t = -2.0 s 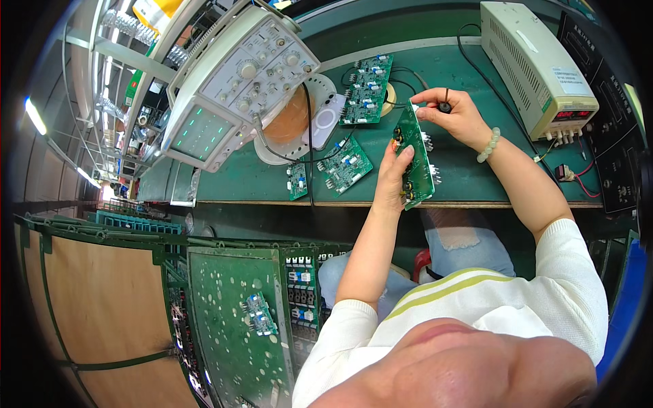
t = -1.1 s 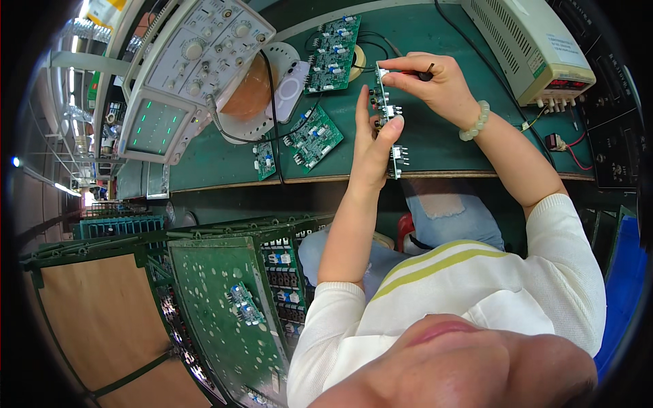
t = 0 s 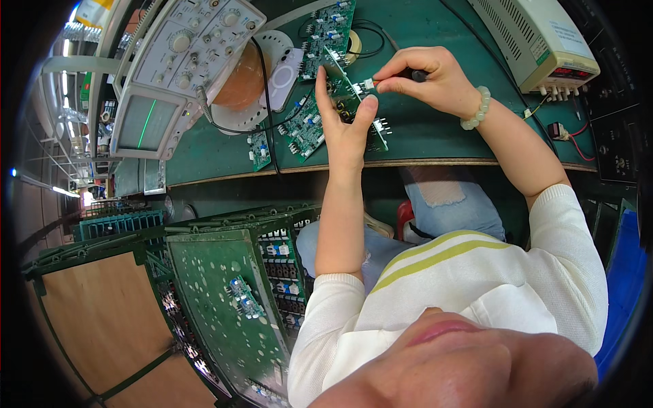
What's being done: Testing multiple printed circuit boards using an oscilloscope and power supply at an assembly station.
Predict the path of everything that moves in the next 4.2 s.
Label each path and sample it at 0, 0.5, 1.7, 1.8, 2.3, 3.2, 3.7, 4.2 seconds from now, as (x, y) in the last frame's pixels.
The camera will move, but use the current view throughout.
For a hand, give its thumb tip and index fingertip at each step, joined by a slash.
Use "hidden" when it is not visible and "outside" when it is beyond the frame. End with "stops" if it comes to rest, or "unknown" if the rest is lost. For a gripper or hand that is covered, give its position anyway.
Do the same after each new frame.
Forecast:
green circuit board panel with three digital displays: (353, 100) (361, 99) (373, 89) stops
small black-handled screwdriver: (418, 75) (417, 86) (417, 66) (416, 64) (403, 84) (406, 79) stops
white plug with red, yellow and black test wires: (368, 84) (373, 90) (397, 68) (395, 67) (423, 52) stops
left hand: (374, 99)/(326, 73) (388, 108)/(330, 70) (381, 100)/(330, 77) (383, 100)/(333, 77) (383, 102)/(330, 78) (391, 107)/(329, 78) (386, 104)/(330, 78) (384, 103)/(329, 78)
right hand: (389, 85)/(379, 75) (389, 91)/(385, 83) (406, 64)/(402, 60) (401, 62)/(396, 52) (378, 91)/(385, 39) stops

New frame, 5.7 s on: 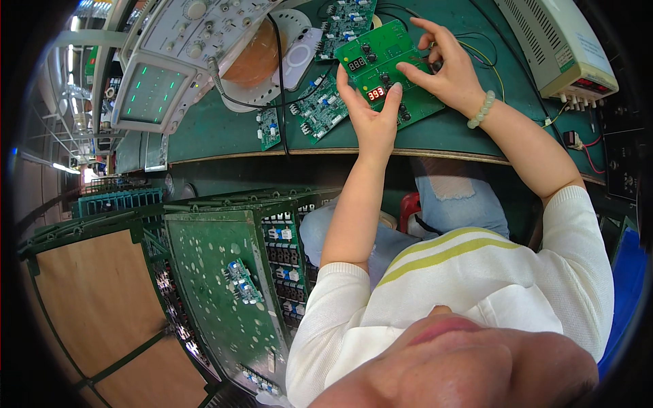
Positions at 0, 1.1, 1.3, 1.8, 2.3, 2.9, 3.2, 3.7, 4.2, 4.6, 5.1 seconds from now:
green circuit board panel with three digital displays: (389, 74) (381, 75) (381, 76) (381, 76) (385, 77) (383, 78) (384, 74) (391, 75) (396, 70) (396, 67) (367, 61)
small black-handled screwdriver: (434, 66) hidden hidden hidden hidden hidden (433, 54) (440, 56) (454, 58) (455, 60) (447, 68)
white plug with red, yellow and black test wires: (466, 45) (466, 45) (466, 45) (466, 45) (466, 45) (466, 45) (466, 45) (412, 51) (415, 53) (417, 55) (415, 59)
right hand: (405, 72)/(416, 25) (411, 82)/(424, 70) (412, 82)/(424, 70) (409, 82)/(425, 72) (414, 81)/(429, 70) (411, 83)/(425, 71) (416, 67)/(425, 55) (417, 63)/(407, 48) (417, 65)/(409, 51) (414, 69)/(407, 55) (415, 69)/(397, 57)

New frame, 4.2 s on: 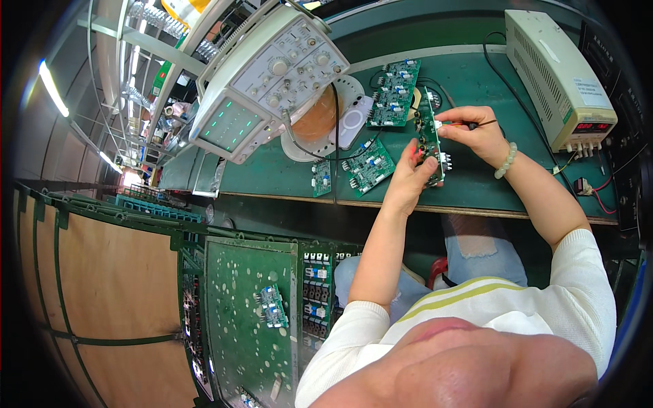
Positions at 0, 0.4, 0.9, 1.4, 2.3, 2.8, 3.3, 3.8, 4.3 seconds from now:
green circuit board panel with three digital displays: (430, 138) (429, 135) (406, 130) (401, 128) (407, 129) (408, 131) (437, 157) (432, 156) (441, 172)
small black-handled screwdriver: (474, 125) (474, 128) (468, 135) (465, 141) (466, 149) (469, 145) (483, 129) (476, 125) hidden
white plug with red, yellow and black test wires: (438, 124) (437, 127) (434, 130) (429, 140) (432, 146) (438, 148) (464, 150) (461, 152) hidden
left hand: (434, 156)/(418, 137) (445, 164)/(425, 136) (409, 148)/(406, 133) (410, 153)/(396, 130) (428, 161)/(390, 131) (442, 164)/(392, 134) (416, 229)/(404, 199) unknown
right hand: (445, 134)/(439, 121) (442, 137)/(437, 125) (443, 137)/(429, 127) (441, 147)/(437, 140) (442, 151)/(440, 145) (447, 152)/(448, 146) (470, 151)/(469, 148) (463, 146)/(462, 144) (466, 150)/(463, 147)

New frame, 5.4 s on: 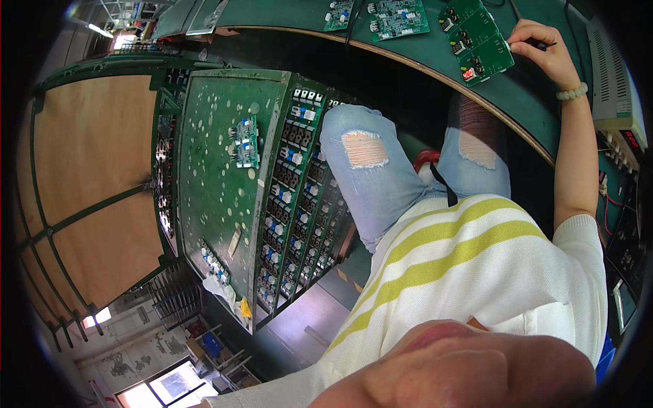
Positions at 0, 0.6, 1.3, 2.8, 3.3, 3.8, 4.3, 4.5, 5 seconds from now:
green circuit board panel with three digital displays: (476, 39) (474, 43) (469, 38) (470, 19) (481, 2) (469, 6) stops
small black-handled screwdriver: (540, 46) (535, 44) (533, 48) (534, 35) (548, 35) (534, 42) (524, 40) stops
white plug with red, yellow and black test wires: (507, 46) (503, 45) (502, 50) (511, 43) (530, 41) (548, 40) stops
left hand: (236, 401)/(233, 399) outside/(216, 407) (230, 83)/(249, 107) (458, 31)/(437, 0) (489, 46)/outside (478, 46)/outside stops
right hand: (517, 49)/(515, 47) (511, 50)/(514, 48) (511, 51)/(510, 48) (503, 38)/(507, 38) (518, 20)/(516, 18) (508, 25)/(508, 18) (500, 22)/(502, 15) stops

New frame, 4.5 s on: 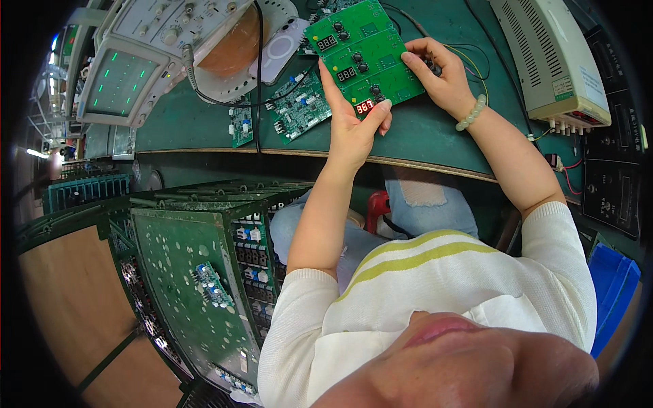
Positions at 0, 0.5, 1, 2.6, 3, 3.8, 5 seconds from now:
left hand: (389, 105)/(322, 61) (389, 107)/(319, 63) (390, 109)/(321, 64) (371, 97)/(344, 65) (371, 95)/(344, 66) (372, 97)/(343, 67) (375, 99)/(345, 68)
right hand: (404, 58)/(406, 51) (407, 61)/(407, 54) (407, 61)/(411, 57) (405, 65)/(410, 63) stops

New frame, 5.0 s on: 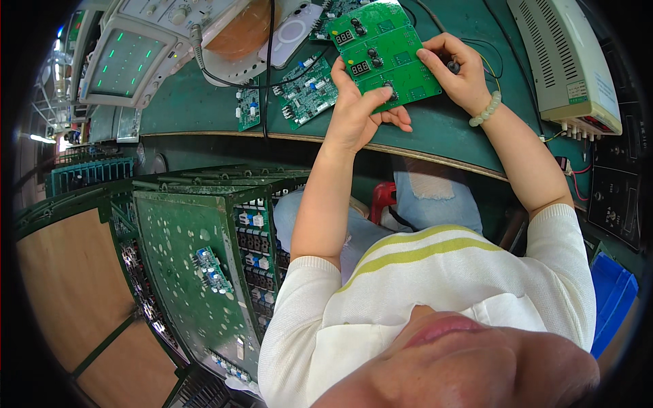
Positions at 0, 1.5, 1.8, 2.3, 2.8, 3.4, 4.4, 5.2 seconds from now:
green circuit board panel with three digital displays: (385, 55) (372, 47) (369, 48) (365, 51) (355, 47) (356, 44) (364, 48) (365, 50)
small black-handled screwdriver: (453, 67) (451, 57) (429, 62) (418, 82) (385, 131) hidden hidden (407, 93)
left hand: (387, 87)/(358, 54) (355, 65)/(348, 49) (353, 65)/(348, 51) (353, 69)/(347, 53) (341, 63)/(331, 46) (340, 61)/(330, 43) (346, 63)/(337, 45) (330, 67)/(338, 49)
right hand: (422, 57)/(424, 52) (430, 59)/(433, 44) (437, 71)/(437, 59) (426, 87)/(429, 80) (402, 140)/(411, 135) (550, 190)/(563, 188) (562, 171)/(571, 163) (437, 100)/(421, 89)

